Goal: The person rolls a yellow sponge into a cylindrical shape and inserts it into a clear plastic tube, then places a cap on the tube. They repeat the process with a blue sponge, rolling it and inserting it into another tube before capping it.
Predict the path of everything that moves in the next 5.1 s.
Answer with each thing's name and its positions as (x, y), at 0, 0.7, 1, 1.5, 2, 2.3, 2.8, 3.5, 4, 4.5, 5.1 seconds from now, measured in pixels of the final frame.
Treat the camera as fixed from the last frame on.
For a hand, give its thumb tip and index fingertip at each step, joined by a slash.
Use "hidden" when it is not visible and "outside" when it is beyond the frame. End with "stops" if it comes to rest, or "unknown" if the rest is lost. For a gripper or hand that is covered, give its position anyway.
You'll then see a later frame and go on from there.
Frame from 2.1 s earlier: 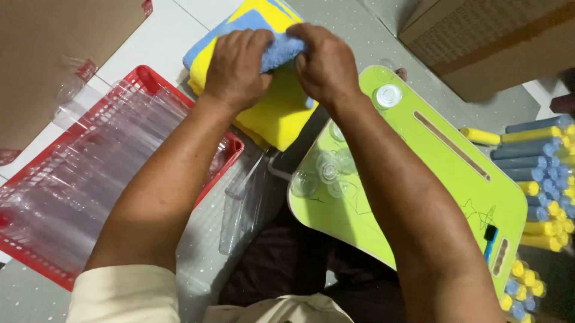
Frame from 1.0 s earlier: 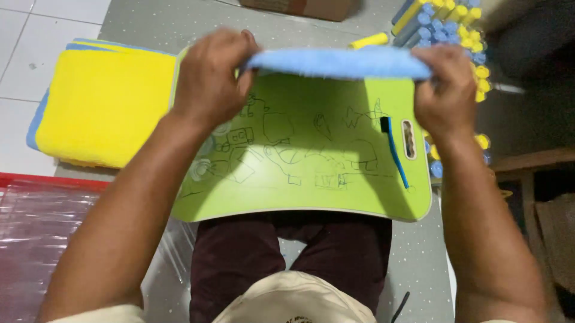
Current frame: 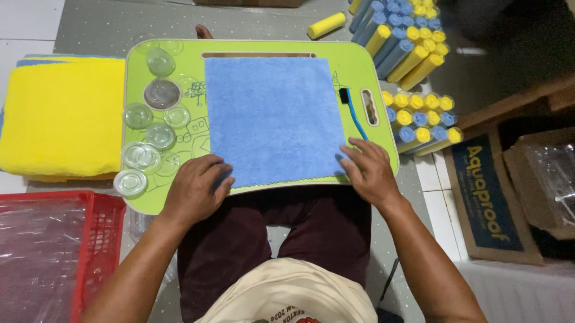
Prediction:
blue toothbrush with black bristles: (354, 117) (317, 131) (236, 174) (263, 180) (306, 157) (245, 171) (341, 142) (361, 145) (241, 137) (359, 126) (308, 125)
left hand: (232, 179)/(230, 168) (224, 178)/(222, 172) (224, 180)/(219, 174) (224, 180)/(218, 176) (223, 175)/(219, 168) (225, 175)/(219, 168) (226, 165)/(222, 160) (228, 164)/(224, 156) (228, 152)/(227, 138) (229, 146)/(227, 138) (226, 142)/(225, 132)
right hand: (344, 161)/(340, 149) (323, 150)/(324, 139) (256, 191)/(243, 172) (278, 198)/(268, 180) (316, 183)/(309, 162) (265, 185)/(248, 169) (347, 166)/(343, 145) (369, 163)/(362, 142) (260, 156)/(246, 139) (360, 149)/(357, 127) (321, 145)/(311, 128)

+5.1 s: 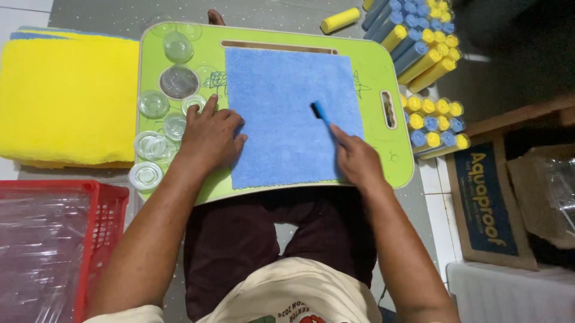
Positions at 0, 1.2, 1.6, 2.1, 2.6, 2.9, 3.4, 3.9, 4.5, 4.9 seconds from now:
blue toothbrush with black bristles: (329, 124) (378, 106) (253, 96) (368, 107) (257, 85) (304, 94) (324, 75) (311, 87) (269, 69) (288, 73)
left hand: (245, 136)/(242, 125) (244, 124)/(240, 115) (244, 117)/(240, 106) (243, 116)/(240, 105) (242, 103)/(240, 90) (242, 104)/(237, 95) (243, 104)/(238, 85) (246, 99)/(237, 86) (242, 85)/(237, 66) (242, 86)/(233, 70)
right hand: (341, 145)/(330, 127) (380, 131)/(376, 109) (271, 121)/(257, 103) (376, 129)/(370, 110) (269, 108)/(260, 92) (315, 115)/(304, 98) (332, 104)/(328, 82) (320, 107)/(314, 91) (284, 93)/(277, 75) (298, 92)/(292, 76)

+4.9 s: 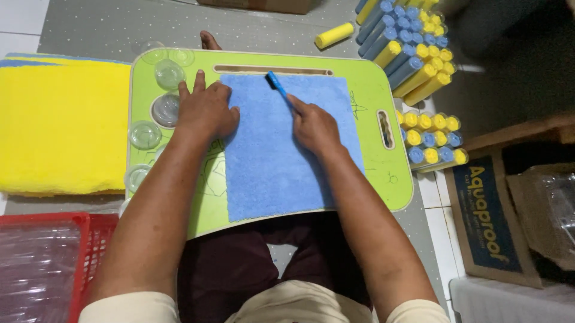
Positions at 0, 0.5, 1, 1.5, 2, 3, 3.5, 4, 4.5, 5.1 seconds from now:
blue microfiber cloth: (291, 144) (291, 144) (291, 144) (292, 151) (294, 166) (285, 125) (286, 126) (295, 126) (301, 139) (304, 141)
blue toothbrush with black bristles: (285, 95) (364, 101) (364, 123) (372, 140) stops
left hand: (238, 108)/(229, 91) (237, 107)/(228, 90) (264, 192)/(261, 166) (246, 226)/(248, 206) (240, 238)/(243, 227) (232, 101)/(220, 94) (268, 119)/(259, 98) (290, 142)/(278, 115) (280, 111)/(289, 100) (324, 178)/(312, 140)
right hand: (295, 113)/(288, 96) (368, 115)/(365, 101) (370, 138)/(372, 139) (351, 215)/(351, 194) (364, 215)/(360, 209) (337, 98)/(335, 91) (336, 103)/(336, 96) (355, 106)/(353, 93) (345, 186)/(340, 172) (342, 198)/(341, 191)

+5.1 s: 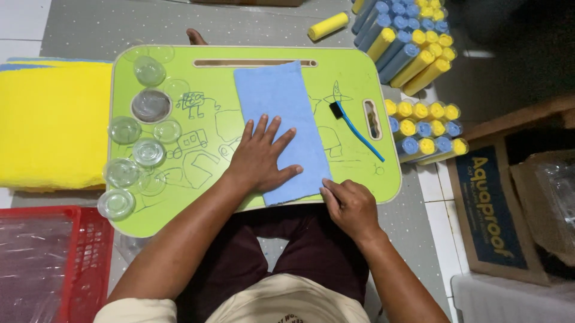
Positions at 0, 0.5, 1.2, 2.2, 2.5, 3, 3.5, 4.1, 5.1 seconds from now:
clear plastic tube: hidden hidden hidden outside outside (44, 220) (200, 137) (193, 139) (193, 139)
left hand: (303, 170)/(293, 132) (293, 125)/(280, 100) (221, 179)/(214, 157) outside outside (47, 237)/(22, 213) (197, 156)/(192, 135) (249, 163)/(247, 149) (275, 194)/(276, 184)
right hand: (323, 191)/(323, 183) (289, 169)/(294, 142) (230, 174)/(219, 160) outside outside (92, 249)/(61, 263) (217, 162)/(204, 155) (272, 193)/(270, 173) (325, 190)/(318, 181)

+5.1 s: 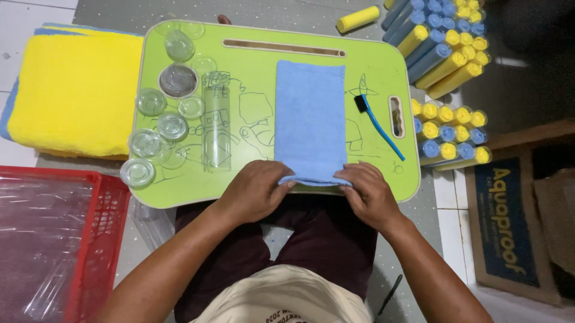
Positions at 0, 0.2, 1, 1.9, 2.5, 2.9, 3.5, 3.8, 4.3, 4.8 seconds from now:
blue microfiber cloth: (311, 124) (312, 114) (310, 107) (309, 105) (309, 105) (309, 105) (314, 108) (315, 108) (309, 122) (313, 128)
left hand: (292, 184)/(293, 174) (295, 156)/(294, 150) (291, 110)/(279, 107) (332, 161)/(323, 121) (338, 163)/(323, 119) (338, 163)/(322, 119) (340, 163)/(322, 119) (343, 159)/(324, 121) (314, 136)/(307, 130) (305, 136)/(295, 126)
right hand: (341, 185)/(335, 175) (350, 159)/(344, 149) (334, 110)/(333, 107) (325, 127)/(323, 112) (327, 128)/(324, 113) (329, 114)/(326, 99) (320, 81)/(325, 72) (322, 81)/(326, 73) (327, 121)/(329, 126) (322, 134)/(322, 132)

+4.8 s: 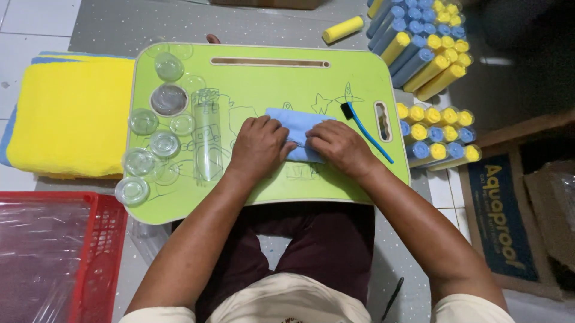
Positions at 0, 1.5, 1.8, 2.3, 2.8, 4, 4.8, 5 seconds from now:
left hand: (293, 143)/(284, 134) (291, 160)/(290, 140) (291, 152)/(283, 146) (285, 137)/(282, 127) (285, 146)/(276, 141) (285, 140)/(276, 139) (281, 140)/(276, 131) (282, 137)/(274, 133)
right hand: (310, 141)/(309, 139) (312, 157)/(311, 146) (310, 154)/(312, 146) (315, 137)/(313, 132) (316, 139)/(314, 134) (301, 139)/(302, 128) (302, 135)/(303, 130) (300, 132)/(302, 129)

